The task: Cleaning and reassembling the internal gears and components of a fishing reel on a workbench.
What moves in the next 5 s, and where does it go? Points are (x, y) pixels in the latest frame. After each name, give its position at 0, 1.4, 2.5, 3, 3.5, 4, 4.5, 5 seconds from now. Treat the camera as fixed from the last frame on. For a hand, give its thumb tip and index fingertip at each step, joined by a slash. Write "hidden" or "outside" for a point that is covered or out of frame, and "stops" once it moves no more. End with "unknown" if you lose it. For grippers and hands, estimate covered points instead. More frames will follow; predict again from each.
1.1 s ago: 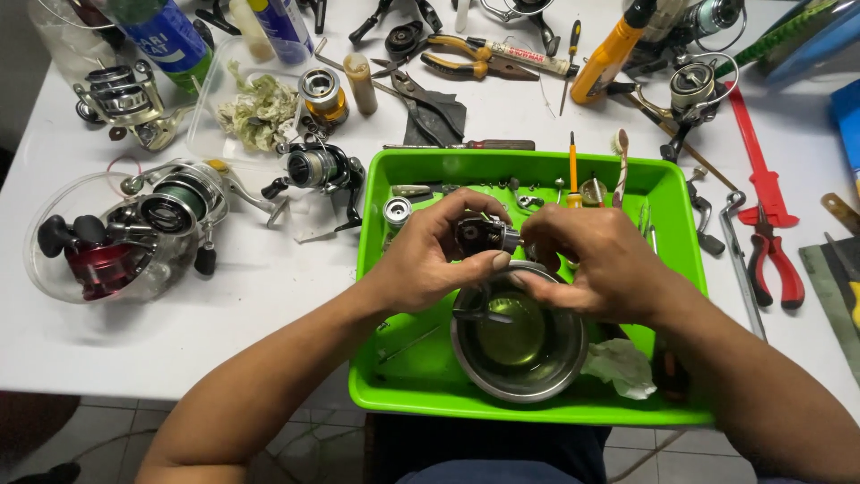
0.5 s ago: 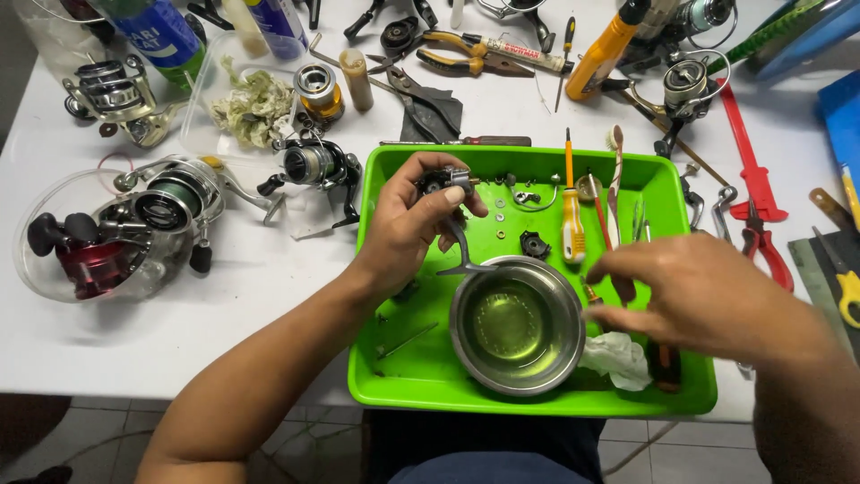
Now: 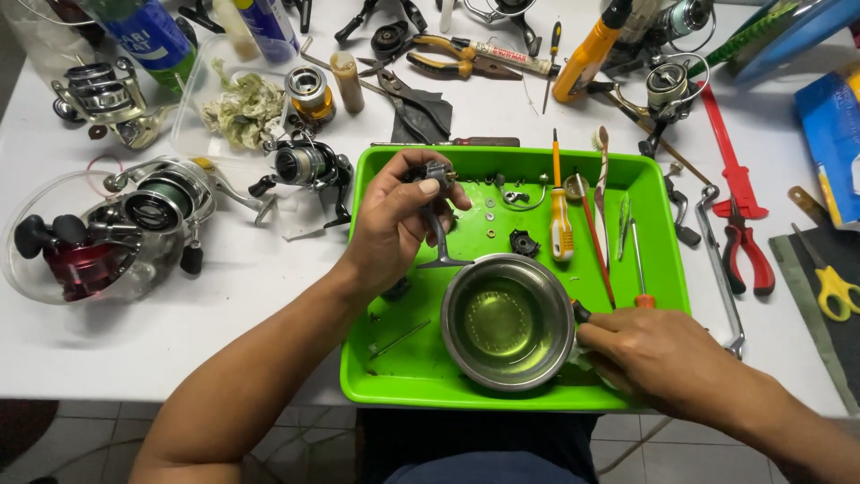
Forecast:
dark fishing reel body: (434, 191) (426, 210) (395, 173) (396, 173) (400, 175) (431, 190) (459, 207) (467, 215)
stainless steel bowl: (507, 323) (508, 307) (491, 57) (486, 83) (485, 90) (493, 87) stops
left hand: (433, 185)/(440, 168) (418, 203)/(450, 188) (386, 169)/(408, 155) (389, 169)/(408, 155) (394, 171)/(413, 157) (440, 188)/(447, 172) (475, 216)/(477, 192) (477, 224)/(476, 197)
right hand: (588, 361)/(598, 352) (539, 264)/(536, 266) (535, 42)/(542, 64) (525, 68)/(537, 90) (520, 78)/(559, 78) (597, 124)/(612, 128) (640, 152)/(634, 149) (616, 164)/(629, 177)

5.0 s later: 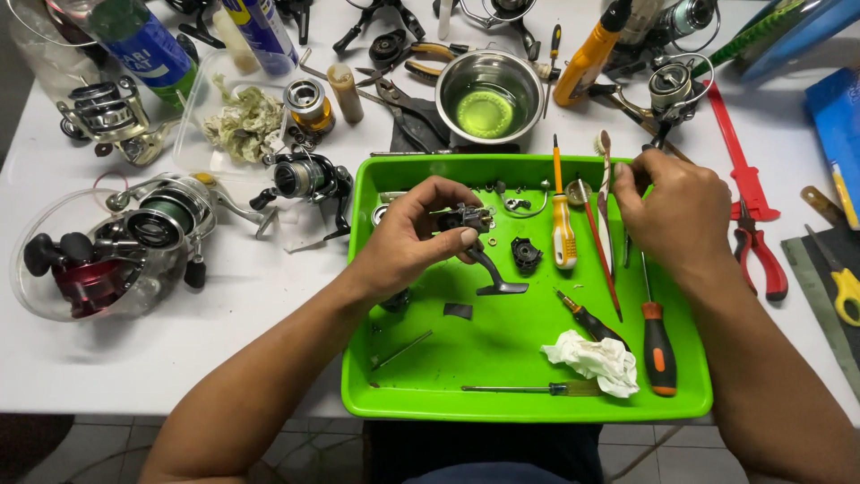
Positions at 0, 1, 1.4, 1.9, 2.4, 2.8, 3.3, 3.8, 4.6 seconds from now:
dark fishing reel body: (465, 227) (461, 227) (462, 239) (462, 241) (462, 235) (454, 230) (448, 228) (447, 228) (447, 236)
yellow and white screwdriver: (560, 212) (560, 212) (560, 212) (560, 212) (576, 197) (568, 230) (575, 232) stops
left hand: (475, 236)/(475, 208) (456, 228)/(468, 202) (453, 242)/(478, 210) (452, 242)/(482, 212) (461, 233)/(481, 211) (468, 233)/(480, 211) (462, 228)/(476, 210) (465, 234)/(476, 214) (467, 242)/(472, 222)
right hand: (619, 169)/(632, 182) (558, 223)/(579, 223) (558, 226)/(579, 233) (557, 224)/(575, 234) (569, 217)/(586, 220) (581, 248)/(581, 232) (586, 248)/(587, 235) (588, 243)/(587, 241) (585, 240)/(586, 247)

